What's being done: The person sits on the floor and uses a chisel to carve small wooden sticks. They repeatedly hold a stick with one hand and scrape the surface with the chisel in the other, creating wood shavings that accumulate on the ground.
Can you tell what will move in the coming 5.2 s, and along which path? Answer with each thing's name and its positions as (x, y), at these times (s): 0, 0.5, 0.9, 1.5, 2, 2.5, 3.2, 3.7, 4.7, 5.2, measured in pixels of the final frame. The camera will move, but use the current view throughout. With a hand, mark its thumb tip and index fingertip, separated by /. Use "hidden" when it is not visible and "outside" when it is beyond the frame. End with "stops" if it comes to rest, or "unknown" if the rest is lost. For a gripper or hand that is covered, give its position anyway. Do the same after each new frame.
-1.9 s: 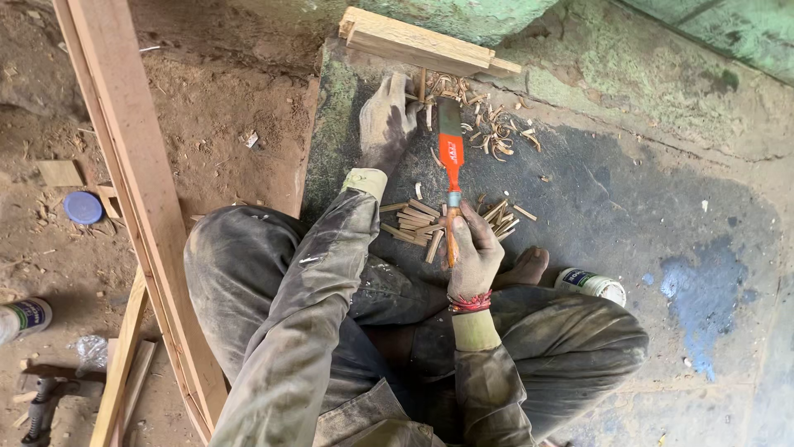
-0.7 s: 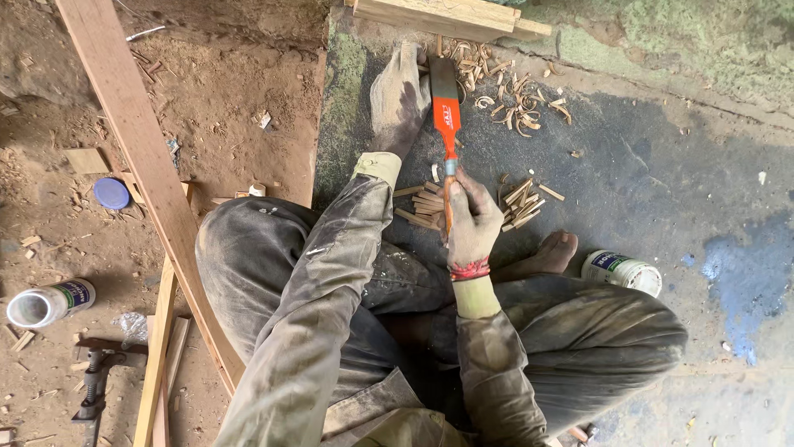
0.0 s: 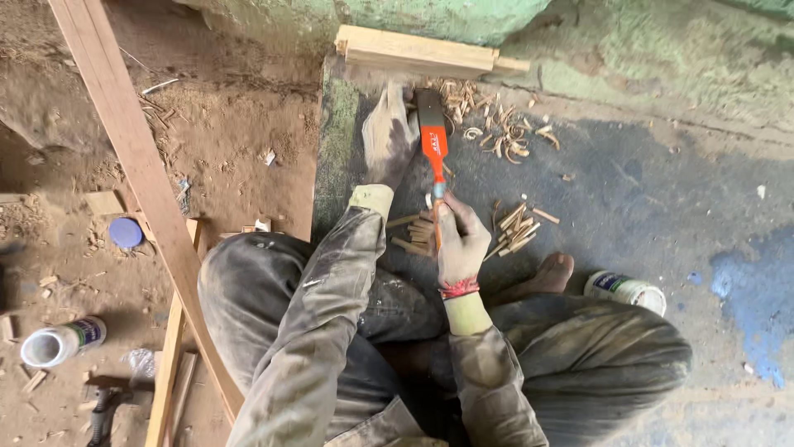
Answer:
chisel with orange blade and wooden handle: (438, 170) (591, 193) (656, 230) (633, 222) (610, 212) (608, 211) (606, 212) (606, 212) (529, 208) (440, 186)
small wooden stick: (425, 85) (421, 91) (532, 213) hidden hidden hidden hidden hidden hidden hidden
small wooden stick: hidden hidden hidden (409, 221) (396, 211) (428, 119) (445, 129) (437, 110) (423, 86) (422, 86)
left hand: (418, 108)/(408, 88) (416, 92)/(412, 86) (512, 218)/(521, 216) (432, 186)/(429, 181) (379, 212)/(373, 201) (413, 132)/(406, 116) (420, 133)/(420, 128) (412, 111)/(408, 107) (417, 106)/(407, 103) (413, 108)/(403, 103)
right hand: (442, 204)/(444, 188) (601, 255)/(599, 231) (642, 280)/(643, 255) (626, 273)/(627, 249) (609, 261)/(608, 239) (607, 262)/(606, 241) (604, 264)/(605, 243) (604, 264)/(603, 242) (529, 258)/(532, 237) (443, 230)/(446, 210)

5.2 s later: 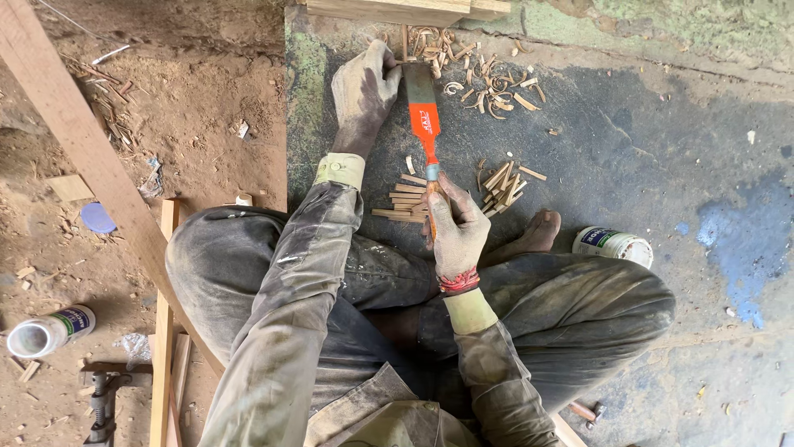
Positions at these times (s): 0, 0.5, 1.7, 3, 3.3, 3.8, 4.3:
chisel with orange blade and wooden handle: (429, 149) (425, 157) (449, 141) (663, 173) (648, 172) (644, 176) (641, 173)
small wooden stick: (404, 42) hidden (428, 41) (489, 91) (518, 141) (526, 152) hidden
left hand: (399, 68)/(388, 63) (398, 71)/(403, 61) (423, 64)/(414, 60) (460, 91)/(455, 84) (498, 135)/(491, 131) (499, 148)/(493, 144) (473, 151)/(468, 151)
right hand: (434, 195)/(438, 175) (429, 202)/(431, 187) (454, 176)/(458, 160) (641, 219)/(652, 201) (630, 216)/(634, 198) stops

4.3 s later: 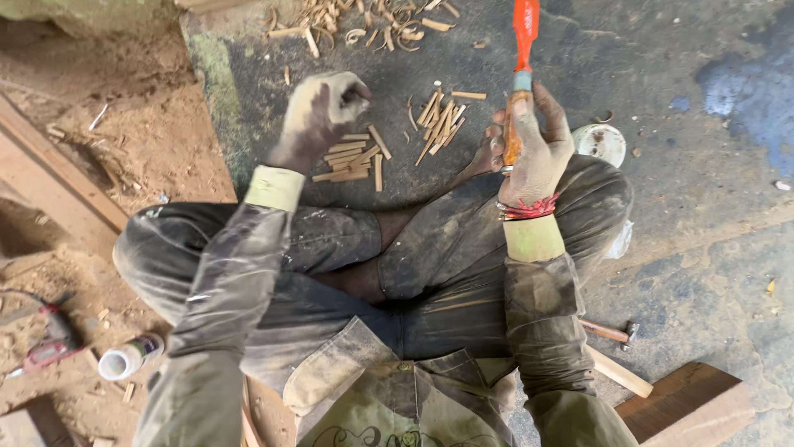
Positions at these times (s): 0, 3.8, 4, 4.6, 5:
chisel with orange blade and wooden handle: (524, 53) (519, 50) (504, 57) (496, 66) (489, 65)
small wooden stick: hidden hidden (345, 50) (310, 16) (315, 17)
right hand: (523, 104)/(531, 86) (514, 98)/(518, 81) (506, 104)/(511, 86) (505, 108)/(512, 90) (500, 110)/(509, 91)

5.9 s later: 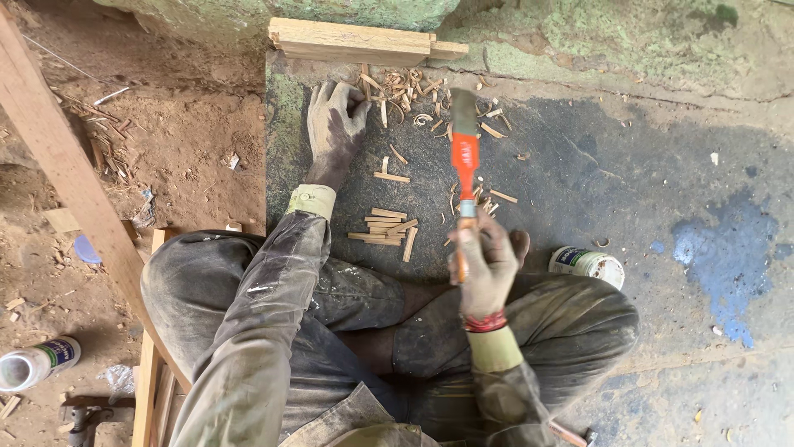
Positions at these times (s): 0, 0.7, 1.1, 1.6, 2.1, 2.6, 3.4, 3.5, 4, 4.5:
chisel with orange blade and wooden handle: (465, 184) (394, 175) (387, 169) (386, 142) (436, 177) (407, 172) (393, 166) (389, 158) (452, 168) (429, 175)
left hand: (366, 104)/(356, 101) (361, 106)/(346, 105) (359, 106)/(345, 106) (362, 101)/(344, 103) (367, 102)/(364, 98) (369, 104)/(355, 87) (368, 103)/(354, 83) (369, 102)/(352, 83) (369, 103)/(360, 93) (376, 114)/(377, 100)
right hand: (467, 233)/(475, 211) (409, 214)/(409, 199) (395, 204)/(397, 190) (401, 182)/(398, 167) (448, 219)/(445, 201) (415, 211)/(416, 195) (397, 202)/(401, 188) (393, 191)/(398, 178) (463, 211)/(452, 189) (441, 218)/(440, 201)

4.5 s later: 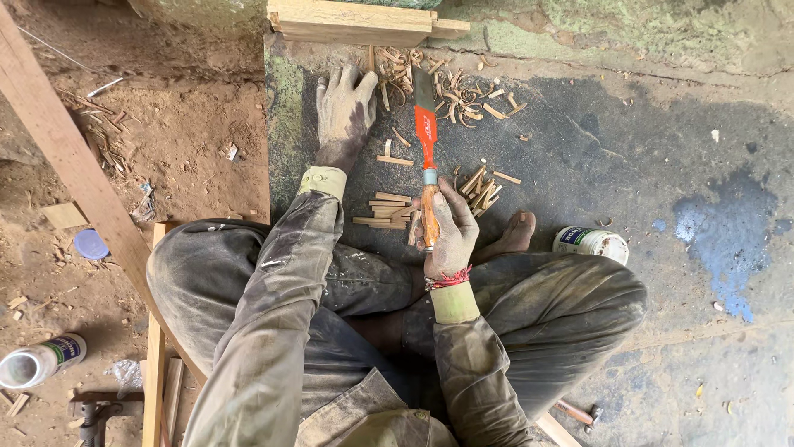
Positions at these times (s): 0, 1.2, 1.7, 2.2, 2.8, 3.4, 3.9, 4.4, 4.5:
chisel with orange blade and wooden handle: (428, 155) (394, 151) (424, 139) (426, 152) (423, 154) (404, 155) (393, 136) (425, 144) (410, 150)
left hand: (372, 94)/(374, 80) (365, 86)/(352, 72) (366, 83)/(351, 64) (369, 96)/(377, 76) (371, 92)/(380, 75) (369, 87)/(355, 59) (364, 88)/(348, 59) stops
right hand: (440, 198)/(438, 182) (401, 188)/(403, 174) (440, 183)/(430, 161) (441, 196)/(438, 178) (438, 195)/(434, 179) (410, 197)/(413, 178) (394, 180)/(402, 163) (435, 187)/(434, 170) (422, 191)/(423, 173)

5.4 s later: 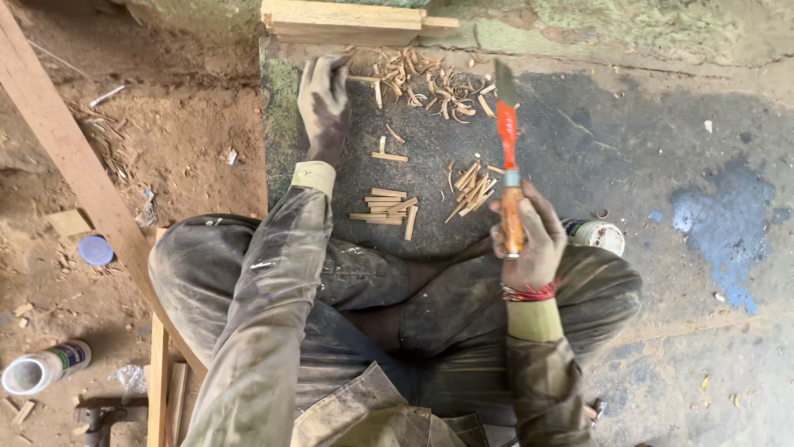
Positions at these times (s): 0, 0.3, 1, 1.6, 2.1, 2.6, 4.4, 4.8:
chisel with orange blade and wooden handle: (510, 155) (563, 171) (564, 175) (544, 170) (535, 175) (543, 174) hidden (517, 190)
small wooden stick: (349, 57) (404, 89) hidden hidden hidden hidden hidden hidden
small wooden stick: (390, 156) (390, 156) (391, 152) (391, 148) (333, 71) (368, 71) (375, 60) (386, 71)
left hand: (342, 64)/(340, 61) (384, 90)/(386, 81) (421, 180)/(426, 173) (379, 157)/(373, 155) (332, 76)/(324, 70) (362, 81)/(358, 87) (392, 95)/(391, 76) (388, 102)/(389, 86)
right hand: (528, 204)/(523, 182) (563, 222)/(561, 198) (565, 223)/(562, 202) (553, 218)/(548, 197) (544, 219)/(540, 200) (550, 221)/(544, 201) unknown

